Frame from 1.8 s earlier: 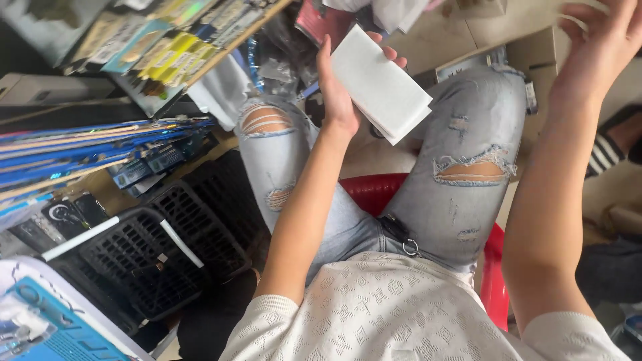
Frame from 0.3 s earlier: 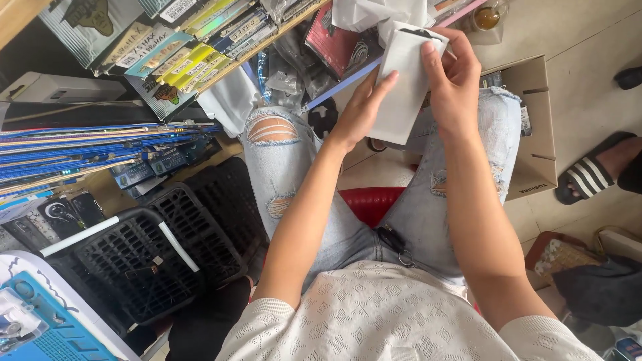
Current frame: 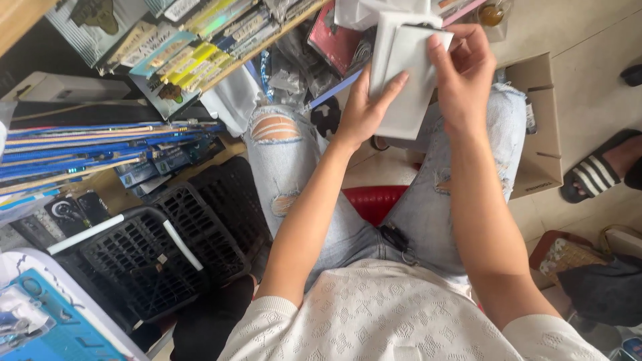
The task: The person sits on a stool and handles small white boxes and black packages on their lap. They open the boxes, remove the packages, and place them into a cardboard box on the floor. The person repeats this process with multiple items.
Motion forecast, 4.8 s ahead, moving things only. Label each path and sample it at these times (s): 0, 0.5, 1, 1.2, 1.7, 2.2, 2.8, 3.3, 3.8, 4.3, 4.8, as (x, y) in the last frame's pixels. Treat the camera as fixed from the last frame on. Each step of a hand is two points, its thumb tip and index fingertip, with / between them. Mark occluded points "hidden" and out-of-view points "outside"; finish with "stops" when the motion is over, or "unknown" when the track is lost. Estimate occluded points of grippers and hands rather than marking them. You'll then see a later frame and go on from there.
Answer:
white paper sleeve: (411, 82) (436, 57) (420, 84) (424, 84) (418, 80) (418, 85) (420, 84) (420, 93) (402, 90) stops
white paper sleeve: (393, 68) (388, 63) (399, 58) (402, 58) (395, 53) hidden hidden hidden hidden hidden hidden
black screen protector with gold print: (419, 26) hidden hidden hidden (458, 15) (465, 11) (461, 10) (484, 11) (453, 27) (442, 30) (439, 25)
left hand: (404, 78)/(401, 54) (378, 61)/(361, 21) (411, 84)/(423, 80) (414, 87)/(422, 89) (407, 81)/(416, 85) (426, 78)/(420, 90) (434, 76)/(415, 104) (435, 80)/(411, 109) (413, 70)/(408, 96) (421, 66)/(418, 92) (417, 60)/(419, 84)
right hand: (433, 39)/(440, 39) (496, 18)/(487, 14) (459, 28)/(458, 48) (473, 23)/(470, 43) (464, 24)/(460, 32) (456, 9)/(453, 28) (461, 15)/(452, 21) outside/(484, 16) (465, 10)/(451, 23) (446, 28)/outside (446, 33)/outside

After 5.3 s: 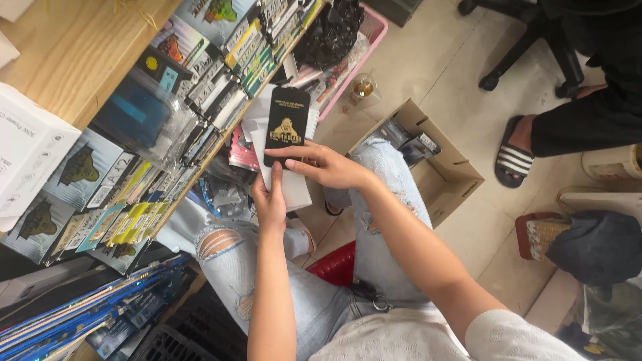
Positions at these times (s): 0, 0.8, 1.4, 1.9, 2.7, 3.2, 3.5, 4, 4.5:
black screen protector with gold print: (287, 128) (291, 128) (305, 131) (297, 129) (300, 136) (293, 133) (286, 131) (294, 133) (296, 132)
left hand: (276, 157)/(288, 163) (279, 157)/(290, 164) (299, 159)/(309, 172) (286, 157)/(296, 160) (288, 168)/(288, 187) (282, 167)/(288, 181) (279, 166)/(285, 181) (284, 166)/(294, 170) (284, 167)/(294, 173)
right hand: (286, 161)/(265, 151) (283, 168)/(264, 158) (303, 126)/(302, 87) (292, 151)/(276, 136) (304, 122)/(302, 91) (295, 138)/(285, 119) (294, 147)/(282, 123) (306, 125)/(302, 99) (289, 159)/(274, 150)

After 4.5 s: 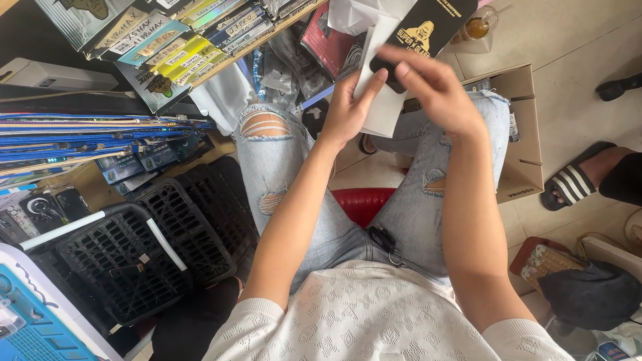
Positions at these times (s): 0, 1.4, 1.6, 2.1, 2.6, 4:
white paper sleeve: (384, 88) (399, 93) (381, 106) (387, 106) (389, 109) (400, 100)
white paper sleeve: hidden hidden (379, 41) (389, 46) (382, 50) (383, 62)
black screen protector with gold print: (420, 37) (436, 40) (411, 58) (477, 16) (450, 23) (433, 43)
left hand: (383, 75)/(385, 89) (394, 78)/(395, 92) (379, 69)/(388, 83) (391, 79)/(399, 76) (392, 81)/(401, 85) (392, 84)/(405, 81)
right hand: (399, 67)/(383, 48) (440, 35)/(444, 22) (420, 52)/(418, 38) (490, 19)/(501, 4) (464, 25)/(472, 4) (455, 36)/outside

